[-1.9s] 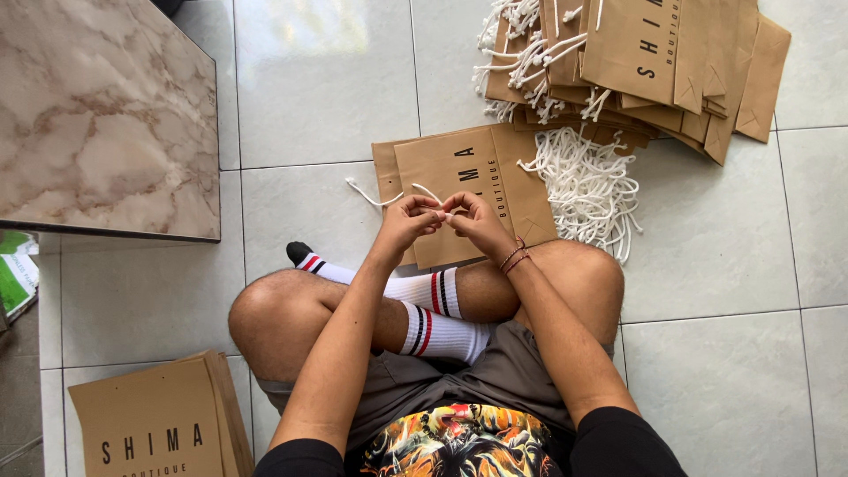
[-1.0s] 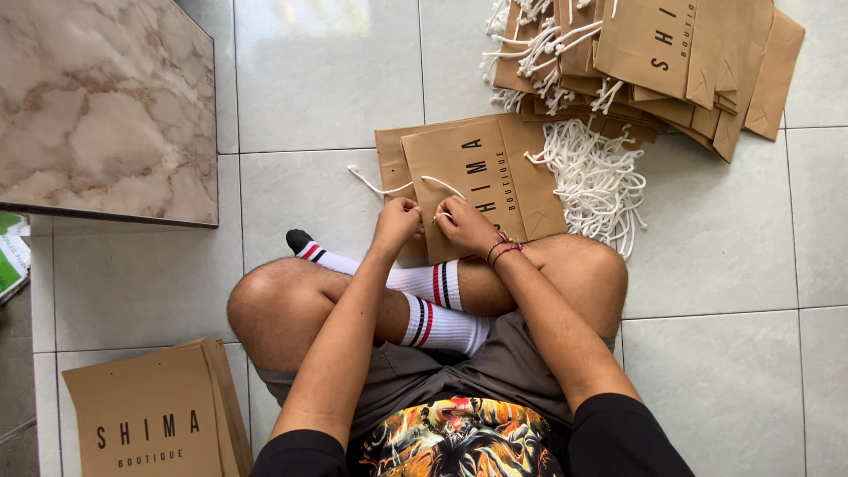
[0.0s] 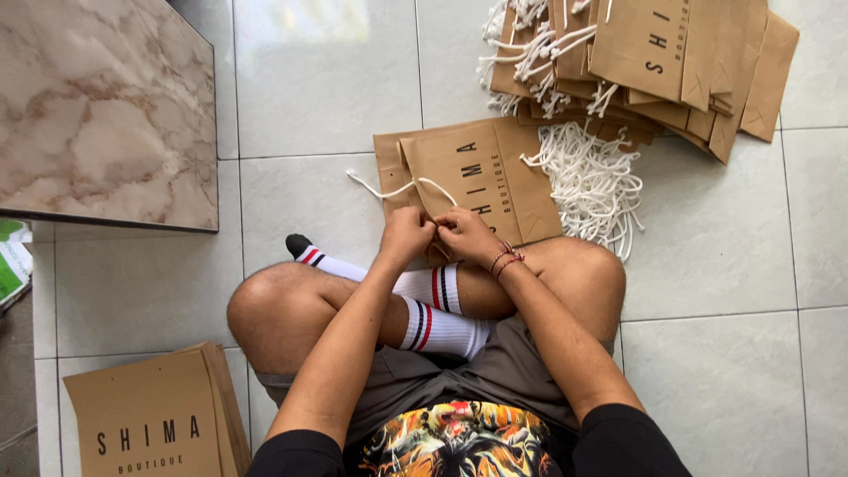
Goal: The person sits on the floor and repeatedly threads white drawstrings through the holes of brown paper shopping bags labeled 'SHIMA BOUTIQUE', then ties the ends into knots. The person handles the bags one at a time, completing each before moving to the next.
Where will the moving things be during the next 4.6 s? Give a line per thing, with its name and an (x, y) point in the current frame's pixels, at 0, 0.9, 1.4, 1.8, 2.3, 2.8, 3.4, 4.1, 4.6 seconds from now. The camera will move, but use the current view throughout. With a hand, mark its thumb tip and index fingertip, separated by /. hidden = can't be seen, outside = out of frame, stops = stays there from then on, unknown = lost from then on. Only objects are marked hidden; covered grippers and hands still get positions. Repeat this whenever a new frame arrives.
brown paper shopping bag: (481, 187) (488, 187) (488, 185) (488, 186) (488, 184) (486, 184) (483, 186) (477, 170) (469, 172)
white drawstring cord: (444, 192) (428, 201) (434, 195) (432, 202) (445, 199) (445, 200) (428, 220) (433, 234) (419, 214)
left hand: (431, 223)/(429, 227) (430, 212)/(438, 212) (437, 207)/(440, 202) (437, 210)/(436, 217) (449, 207)/(448, 202) (447, 206)/(446, 203) (413, 198)/(396, 175) (352, 170)/(350, 173) (420, 209)/(422, 213)
right hand: (440, 229)/(432, 219) (436, 218)/(430, 196) (440, 207)/(434, 194) (442, 213)/(443, 214) (451, 199)/(451, 194) (456, 196)/(452, 200) (444, 221)/(432, 207) (457, 218)/(443, 217) (428, 237)/(433, 232)

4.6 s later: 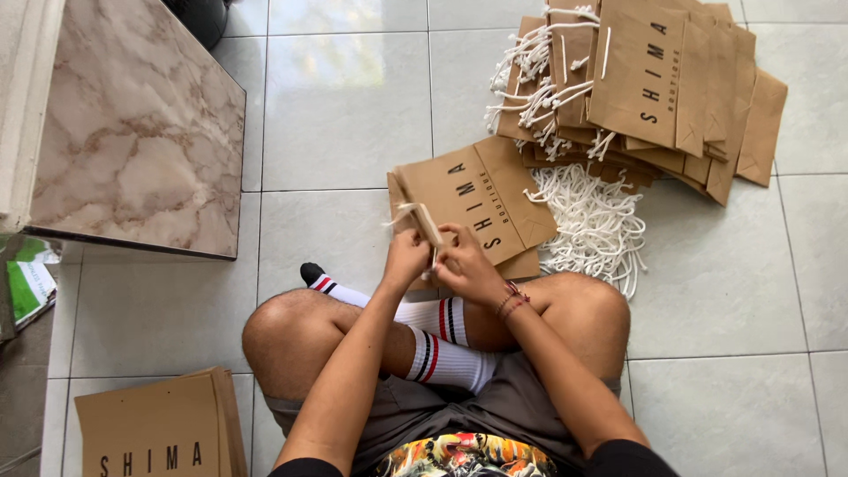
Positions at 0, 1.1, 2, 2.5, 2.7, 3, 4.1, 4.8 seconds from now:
brown paper shopping bag: (474, 207) (701, 36) (718, 84) stops
brown paper shopping bag: (519, 266) (466, 224) (459, 225) (481, 236) (482, 230) (482, 229) (484, 229) (491, 230)
white drawstring cord: (427, 245) (613, 23) (694, 50) stops
left hand: (427, 240)/(429, 245) (426, 232)/(400, 214) (403, 252)/(396, 234) (433, 249)/(421, 251) (427, 232)/(421, 236) (451, 236)/(449, 232) (429, 232)/(417, 219) (440, 215)/(444, 213)
right hand: (435, 267)/(439, 263) (624, 156)/(612, 158) (504, 217)/(501, 214) (464, 231)/(460, 228) (460, 236)/(454, 231) (455, 235)/(454, 225) (449, 236)/(449, 234) (440, 230)/(442, 219)

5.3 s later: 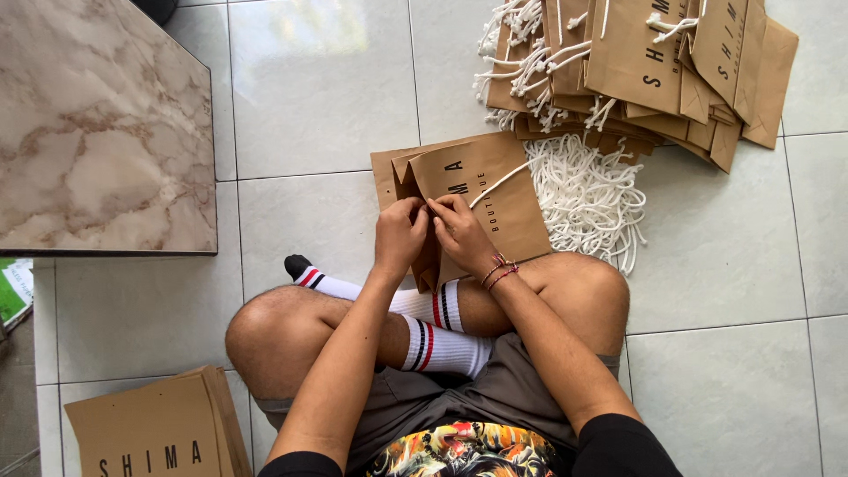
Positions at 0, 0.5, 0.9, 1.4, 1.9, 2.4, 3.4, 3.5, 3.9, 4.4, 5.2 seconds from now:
white drawstring cord: (482, 196) (445, 204) (436, 217) (437, 204) (434, 208) (436, 207) (502, 181) (513, 182) (446, 205) stops
left hand: (424, 207)/(425, 205) (405, 189)/(420, 190) (431, 219)/(434, 209) (440, 215)/(440, 212) (431, 214)/(434, 220) (445, 217)/(445, 212) (411, 228)/(393, 211) (413, 223)/(400, 221) (427, 196)/(440, 212) (441, 228)/(440, 221) (432, 234)/(424, 224)
right hand: (437, 220)/(426, 199) (440, 218)/(434, 194) (438, 221)/(434, 206) (443, 215)/(436, 199) (438, 219)/(439, 222) (450, 210)/(448, 210) (588, 167)/(587, 158) (609, 174)/(609, 162) (443, 230)/(443, 219) (450, 232)/(453, 214) (438, 233)/(436, 231)

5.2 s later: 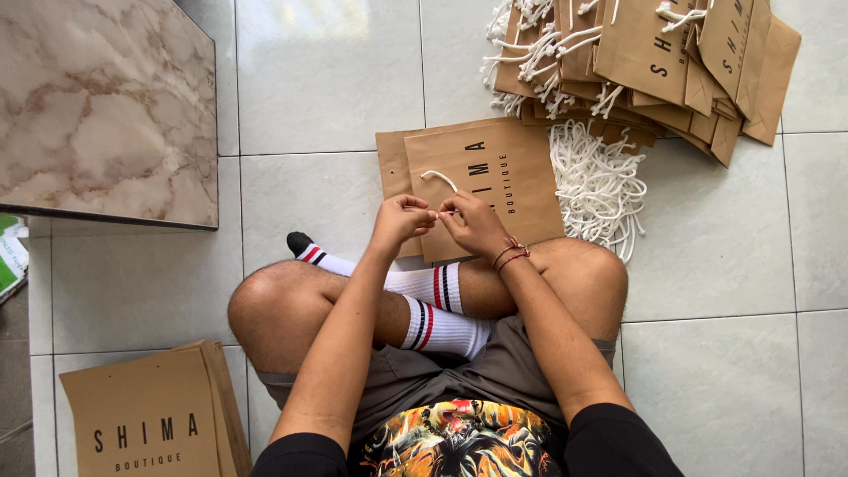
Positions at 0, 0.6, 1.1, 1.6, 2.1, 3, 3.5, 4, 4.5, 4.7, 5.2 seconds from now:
brown paper shopping bag: (482, 187) (484, 187) (483, 184) (486, 181) (487, 185) (489, 185) (488, 184) (487, 186) (452, 178) (443, 165) (449, 180)
white drawstring cord: (449, 186) (453, 186) (452, 185) (454, 180) (442, 198) (445, 195) (450, 193) (438, 193) (406, 169) (356, 155) (347, 172)
left hand: (435, 216)/(427, 207) (428, 212)/(428, 213) (430, 220)/(433, 221) (434, 223)/(432, 225) (435, 208)/(444, 207) (439, 200)/(441, 197) (447, 205)/(446, 200) (428, 216)/(401, 169) (393, 191)/(393, 187) (346, 177)/(358, 180) (382, 207)/(374, 188)
right hand: (441, 215)/(440, 213) (439, 222)/(437, 219) (440, 224)/(432, 217) (442, 222)/(435, 205) (446, 209)/(443, 189) (447, 200)/(444, 196) (454, 197)/(451, 197) (488, 182)/(496, 164) (523, 193)/(526, 186) (541, 183)/(543, 158) (556, 172)/(559, 173)

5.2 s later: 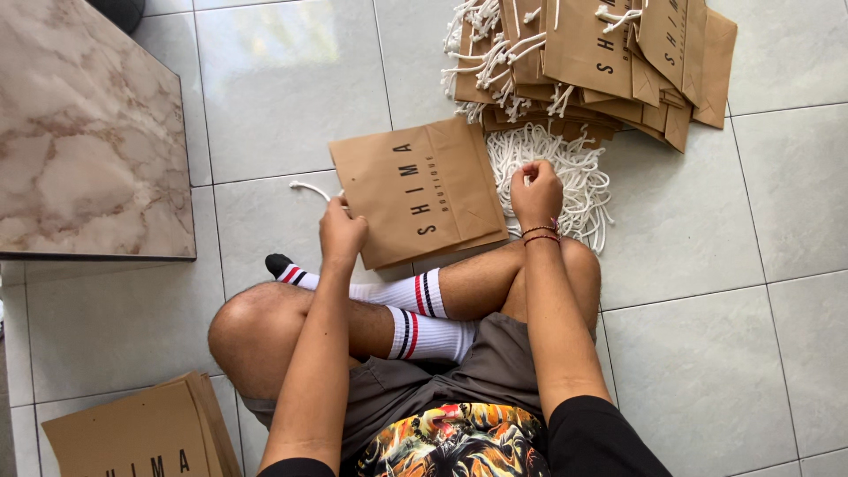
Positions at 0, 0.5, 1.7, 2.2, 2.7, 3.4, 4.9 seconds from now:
brown paper shopping bag: (419, 189) (443, 203) (445, 200) (449, 201) (459, 197) (448, 190) (445, 194)
white drawstring cord: (313, 189) (337, 180) stops
white drawstring cord: (527, 179) (467, 190) (479, 191) (478, 199) (481, 195) (465, 189) (414, 199)
left hand: (357, 222)/(348, 204) (387, 211)/(373, 196) (408, 212)/(394, 199) (392, 211)/(383, 197) (421, 214)/(413, 190) (398, 198)/(399, 196) (419, 203)/(418, 204)
right hand: (521, 172)/(525, 172) (449, 196)/(444, 188) (412, 212)/(411, 208) (415, 207)/(415, 208) (423, 187)/(422, 188) (413, 207)/(401, 192) (418, 206)/(410, 192)

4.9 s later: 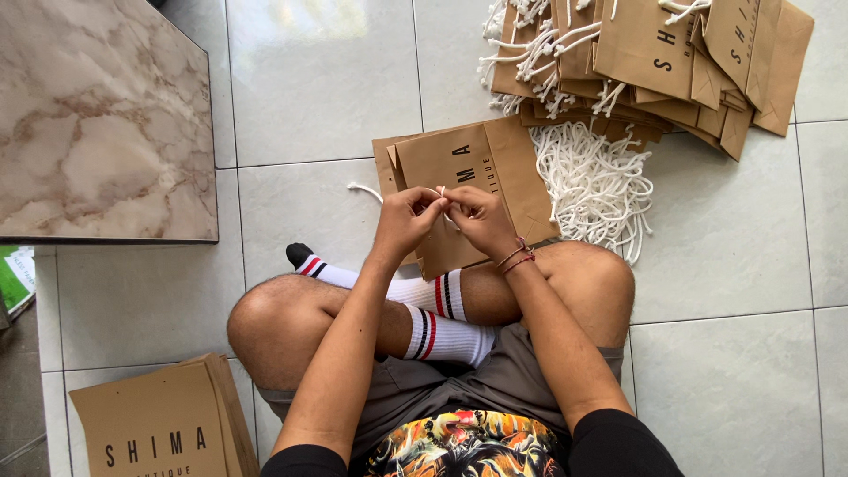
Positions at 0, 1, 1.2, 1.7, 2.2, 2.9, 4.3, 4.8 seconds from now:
white drawstring cord: (441, 197) (445, 202) (443, 198) (487, 172) (458, 178) (461, 182) (467, 184) (470, 185)
left hand: (446, 202)/(446, 202) (444, 204)/(444, 201) (441, 202)/(443, 197) (404, 215)/(388, 189) (433, 184)/(449, 188) (446, 204)/(445, 197) (419, 212)/(408, 206) (427, 218)/(421, 212)
right hand: (445, 205)/(437, 190) (450, 197)/(448, 199) (454, 192)/(447, 190) (560, 163)/(565, 150) (463, 195)/(471, 178) (451, 202)/(453, 195) (441, 221)/(438, 220) (440, 227)/(441, 210)

